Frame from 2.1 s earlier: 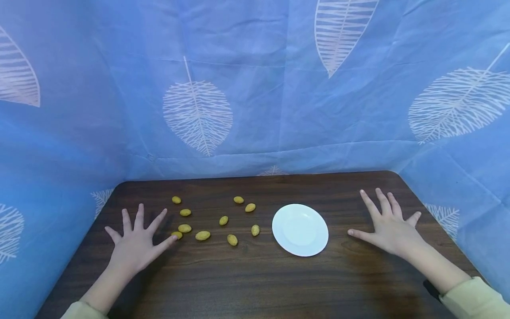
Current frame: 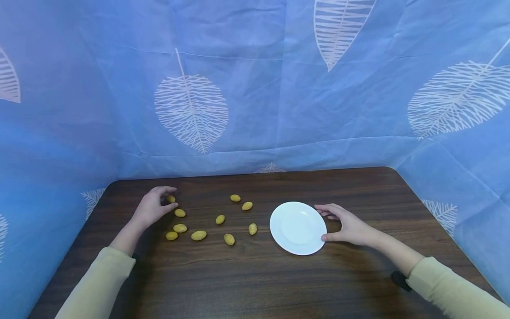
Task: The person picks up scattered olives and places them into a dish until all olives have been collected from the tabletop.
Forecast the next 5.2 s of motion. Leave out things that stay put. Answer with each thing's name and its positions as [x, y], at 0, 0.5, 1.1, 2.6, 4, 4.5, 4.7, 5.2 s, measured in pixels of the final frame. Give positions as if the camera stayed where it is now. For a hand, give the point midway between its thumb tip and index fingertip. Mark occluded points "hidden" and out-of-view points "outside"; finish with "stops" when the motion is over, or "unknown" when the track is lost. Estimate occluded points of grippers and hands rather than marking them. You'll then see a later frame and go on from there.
yellow-green olive: [171, 198] [171, 199] [172, 199] [229, 206] [281, 226] [287, 232] stops
left hand: [182, 197] [179, 200] [178, 200] [236, 207] [290, 228] [296, 235] stops

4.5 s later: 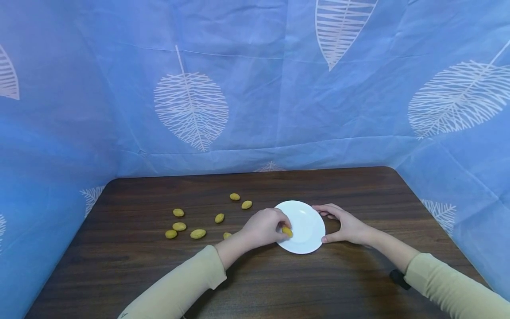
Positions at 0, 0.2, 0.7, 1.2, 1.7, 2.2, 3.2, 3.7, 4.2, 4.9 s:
yellow-green olive: [234, 197] [234, 197] [234, 197] [234, 197] [234, 197] [234, 197] [236, 197] [240, 195] [257, 200] [276, 213]
left hand: [296, 234] [296, 236] [295, 232] [279, 220] [254, 201] [243, 195] [243, 198] [247, 197] [264, 201] [284, 215]

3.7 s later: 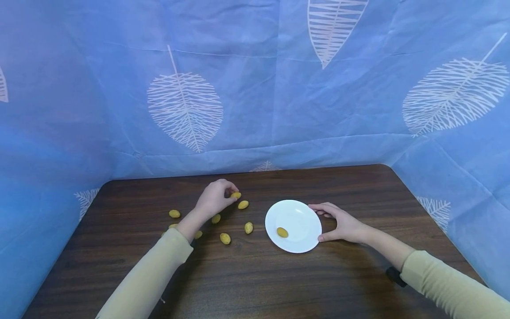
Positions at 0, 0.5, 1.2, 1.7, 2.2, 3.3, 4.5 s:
yellow-green olive: [236, 195] [253, 200] [272, 213] [277, 220] stops
left hand: [244, 197] [261, 201] [280, 214] [285, 222] [284, 223] [257, 201] [249, 205]

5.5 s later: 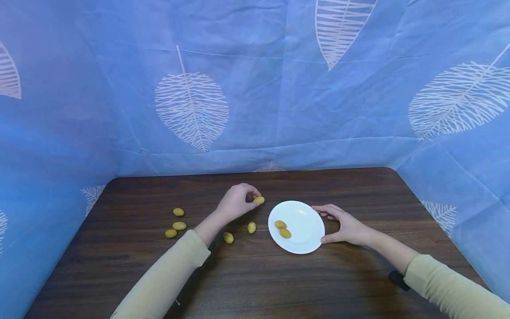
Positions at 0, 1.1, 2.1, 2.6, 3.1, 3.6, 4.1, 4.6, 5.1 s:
yellow-green olive: [259, 200] [281, 215] stops
yellow-green olive: [252, 228] [252, 228] [252, 228] [252, 228] [252, 228] [252, 227] [252, 227] [258, 221] [278, 218]
left hand: [265, 201] [288, 216] [283, 215] [271, 218] [264, 224] [262, 229] [261, 229] [268, 224] [287, 219]

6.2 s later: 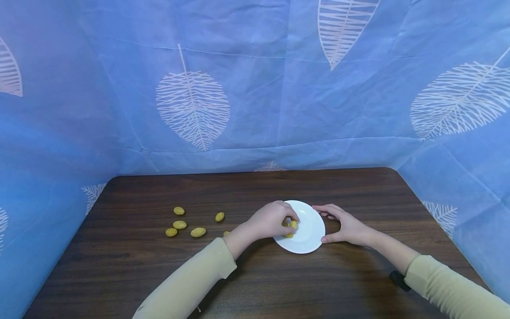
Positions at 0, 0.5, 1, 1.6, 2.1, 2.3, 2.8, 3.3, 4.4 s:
left hand: [303, 227] [302, 226] [300, 224] [288, 222] [269, 220] [261, 220] [245, 223] [238, 232] [238, 235]

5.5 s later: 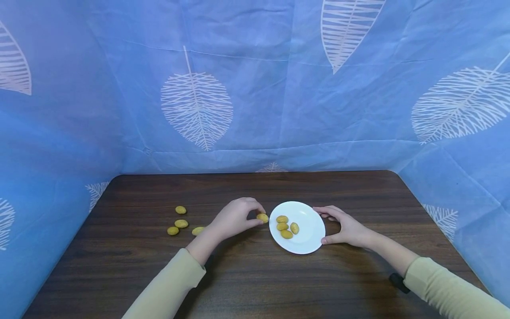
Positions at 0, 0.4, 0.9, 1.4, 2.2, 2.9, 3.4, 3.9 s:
yellow-green olive: [262, 218] [275, 216] [289, 214] [292, 217] stops
left hand: [270, 219] [282, 217] [296, 214] [300, 218] [300, 221] [289, 215] [273, 212] [257, 207]

